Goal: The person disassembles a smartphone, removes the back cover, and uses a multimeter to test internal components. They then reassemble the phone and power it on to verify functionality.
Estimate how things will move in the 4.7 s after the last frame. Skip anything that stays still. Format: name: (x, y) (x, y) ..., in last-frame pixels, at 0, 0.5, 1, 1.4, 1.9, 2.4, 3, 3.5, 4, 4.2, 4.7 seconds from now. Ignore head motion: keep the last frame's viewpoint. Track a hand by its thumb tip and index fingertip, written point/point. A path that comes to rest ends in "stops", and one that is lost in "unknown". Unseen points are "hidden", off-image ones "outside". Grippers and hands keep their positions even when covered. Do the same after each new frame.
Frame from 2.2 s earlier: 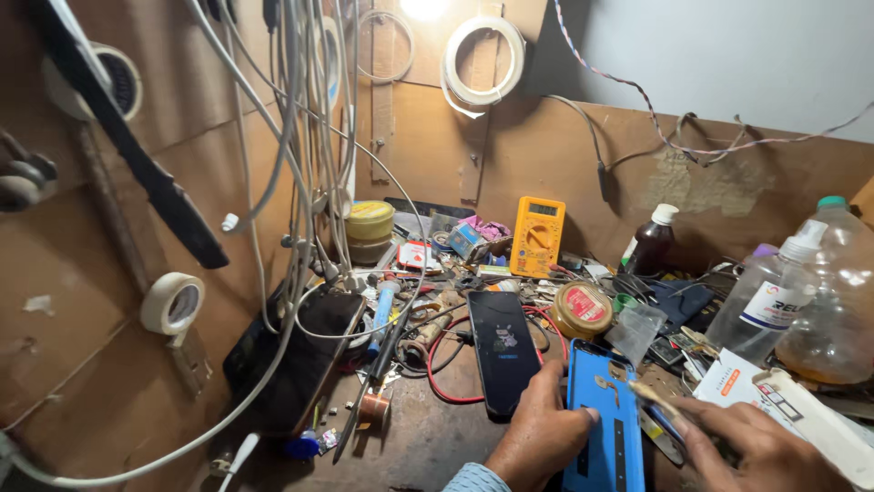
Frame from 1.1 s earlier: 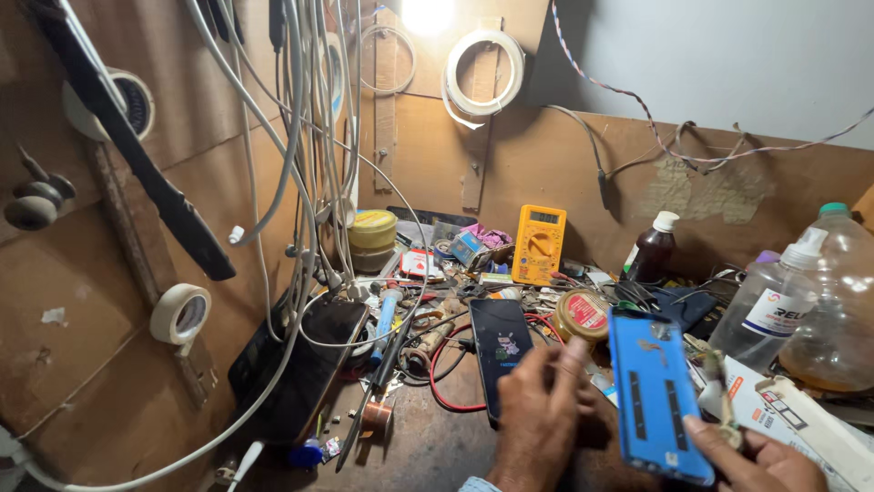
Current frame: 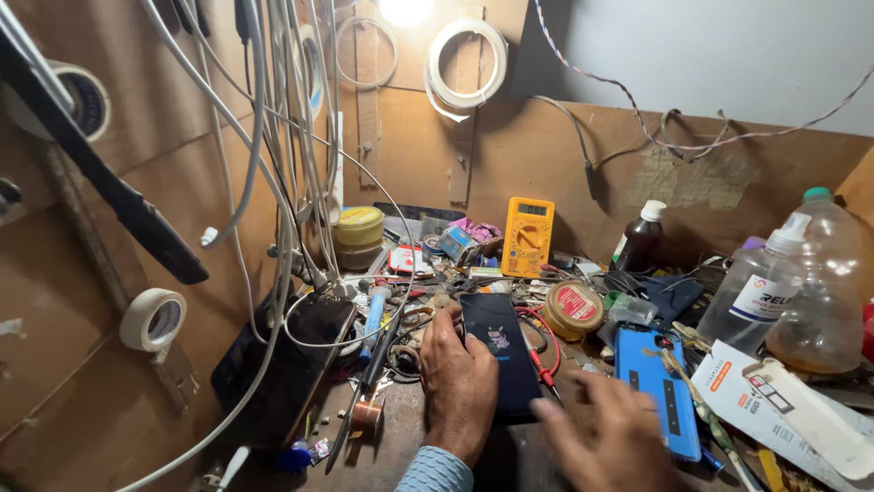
black smartphone with exposed battery: (501, 355) (508, 354) (506, 340) (514, 341) (518, 343) stops
left hand: (468, 337)/(454, 310) (479, 327)/(459, 307) (542, 335)/(497, 303) (552, 350)/(511, 302) (550, 358)/(507, 300) (551, 359)/(516, 298) (551, 360)/(517, 299) (556, 360)/(518, 290) (556, 359)/(514, 299) (556, 358)/(511, 292) (560, 360)/(515, 299)
right hand: (547, 410)/(581, 372) (492, 399)/(551, 349) (513, 414)/(560, 326) (562, 305)/(540, 313) (546, 302)/(532, 310) (546, 297)/(533, 304) (545, 296)/(534, 306) (551, 295)/(537, 303) (549, 295)/(538, 302) (550, 296)/(537, 303) (565, 320)/(552, 325)

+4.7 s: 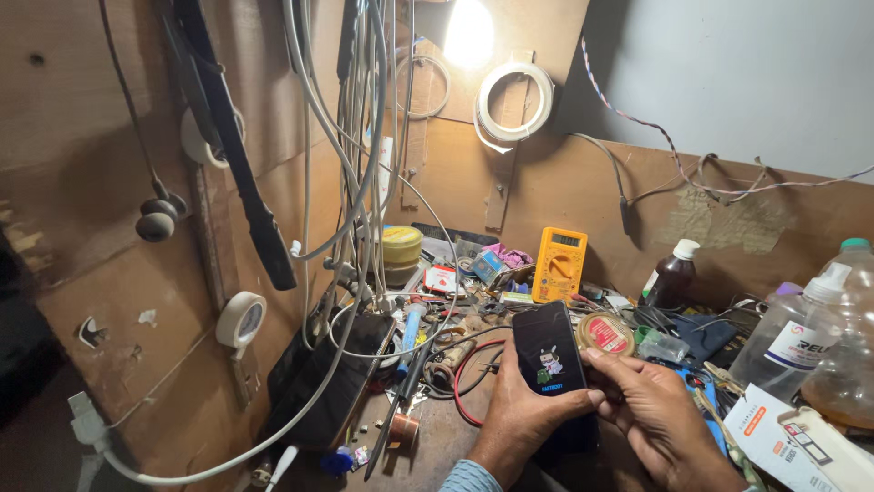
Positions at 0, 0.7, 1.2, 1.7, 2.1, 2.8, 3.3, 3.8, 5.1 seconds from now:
black smartphone with exposed battery: (553, 374) (556, 376) (549, 371) (550, 372) (549, 370) (550, 372) (549, 371) (552, 368) (541, 395)
left hand: (596, 397)/(549, 331) (602, 408)/(550, 327) (591, 400)/(547, 324) (586, 402)/(554, 329) (586, 400)/(550, 328) (587, 401)/(544, 329) (574, 370)/(537, 324) (519, 331)/(534, 322) (504, 343)/(565, 353)
right hand: (598, 356)/(584, 359) (596, 358)/(580, 355) (586, 352)/(567, 356) (585, 352)/(568, 357) (582, 350)/(565, 358) (586, 349)/(572, 356) (598, 356)/(576, 366) (586, 396)/(582, 370) (560, 412)/(573, 391)

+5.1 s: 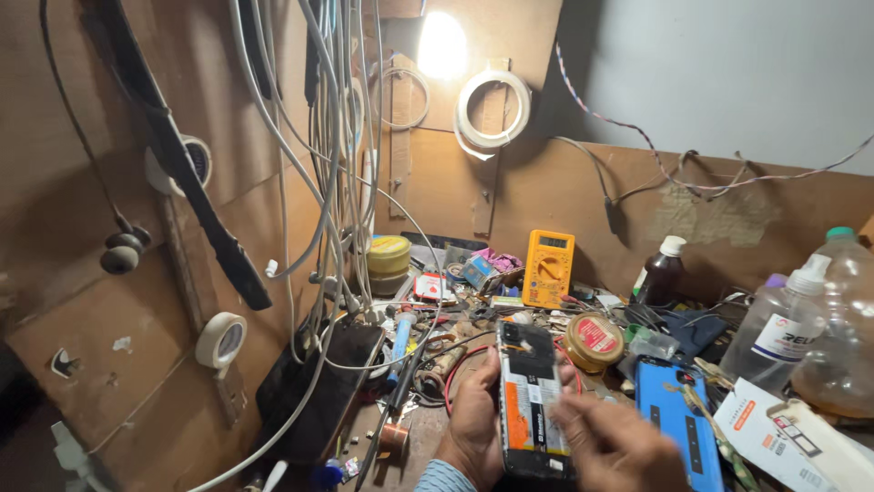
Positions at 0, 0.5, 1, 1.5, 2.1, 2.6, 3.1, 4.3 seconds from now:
black smartphone with exposed battery: (533, 399) (541, 413) (474, 371) (499, 445) (512, 449) (511, 453) (516, 449) (475, 399)
cream phone-shaped panel: (823, 443) (823, 443) (823, 443) (823, 443) (833, 434) (813, 442) (676, 404) (683, 405)
white packet with orange print: (778, 440) (778, 440) (778, 440) (778, 440) (778, 440) (778, 440) (778, 440) (867, 374)
left hand: (494, 348)/(555, 356) (502, 352)/(563, 370) (450, 327)/(485, 336) (494, 396)/(505, 397) (505, 398)/(512, 401) (505, 404)/(515, 401) (508, 399)/(512, 402) (470, 343)/(486, 342)
right hand: (551, 416)/(564, 394) (628, 412)/(633, 407) (550, 443)/(551, 407) (520, 372)/(528, 363) (767, 433)/(804, 406) (776, 460)/(836, 436) (629, 415)/(696, 398) (865, 336)/outside

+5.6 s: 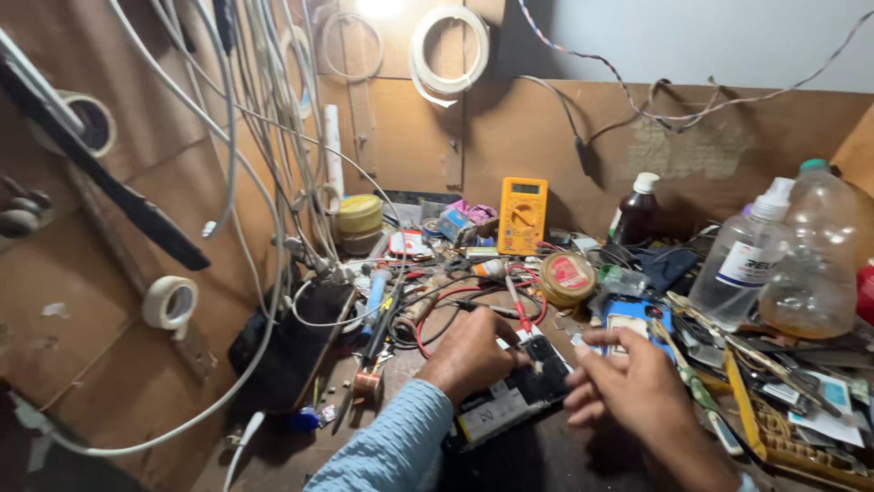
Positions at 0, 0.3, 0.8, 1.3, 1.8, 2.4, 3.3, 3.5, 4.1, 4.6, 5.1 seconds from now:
black smartphone with exposed battery: (505, 390) (512, 386) (495, 372) (499, 359) stops
blue screwdriver: hidden hidden hidden hidden hidden hidden (751, 372) (762, 348) (600, 369) (568, 329) (564, 328)
left hand: (526, 365)/(512, 347) (529, 414)/(507, 336) (517, 407)/(498, 342) (511, 394)/(492, 331) (508, 397)/(486, 328) (509, 389)/(481, 323) stops
right hand: (575, 346)/(576, 345) (521, 331)/(543, 324) (502, 315)/(526, 313) (518, 302)/(539, 293) (736, 305)/(747, 316) (700, 422)/(720, 418) (808, 378)/(824, 361) (825, 348)/(836, 329) (602, 369)/(606, 328) (567, 328)/(588, 279) (557, 333)/(578, 284)

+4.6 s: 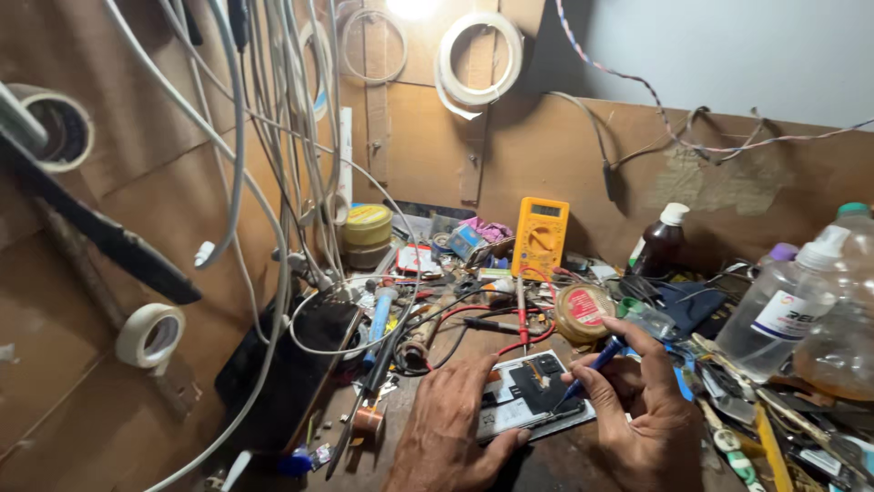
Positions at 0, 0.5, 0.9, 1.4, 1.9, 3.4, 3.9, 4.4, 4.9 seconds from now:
right hand: (583, 374)/(609, 321) (571, 377)/(598, 325) (572, 389)/(593, 326) (564, 389)/(598, 329) (568, 391)/(593, 328) (585, 356)/(593, 311) (583, 359)/(590, 316) (586, 356)/(588, 312) (577, 357)/(586, 310)

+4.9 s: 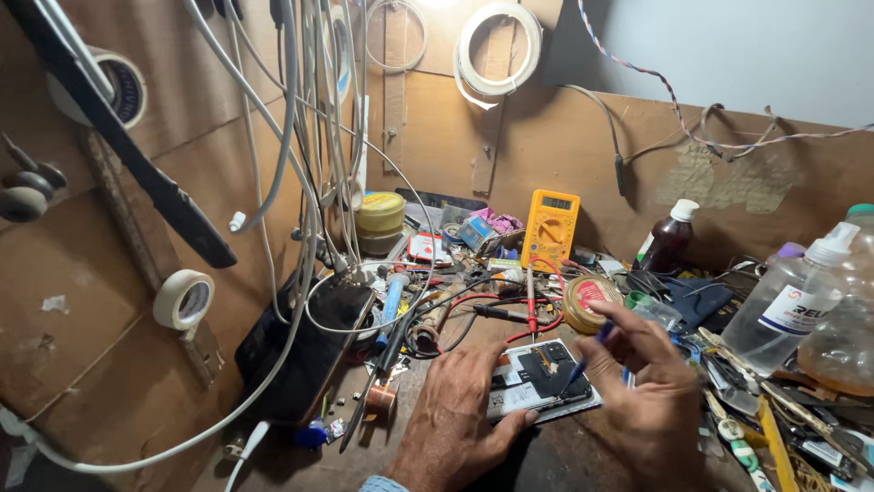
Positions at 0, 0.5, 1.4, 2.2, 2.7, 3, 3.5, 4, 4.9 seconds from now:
blue screwdriver: (583, 359) (588, 356) (579, 343) (573, 336) (573, 345) (574, 342) (568, 333) (580, 331) (576, 338)
right hand: (584, 348)/(595, 302) (593, 350)/(605, 297) (556, 348)/(555, 342) (551, 339)/(554, 336) (555, 352)/(555, 342) (554, 347)/(558, 341) (548, 338)/(552, 338) (557, 336)/(559, 342) (555, 342)/(562, 355)

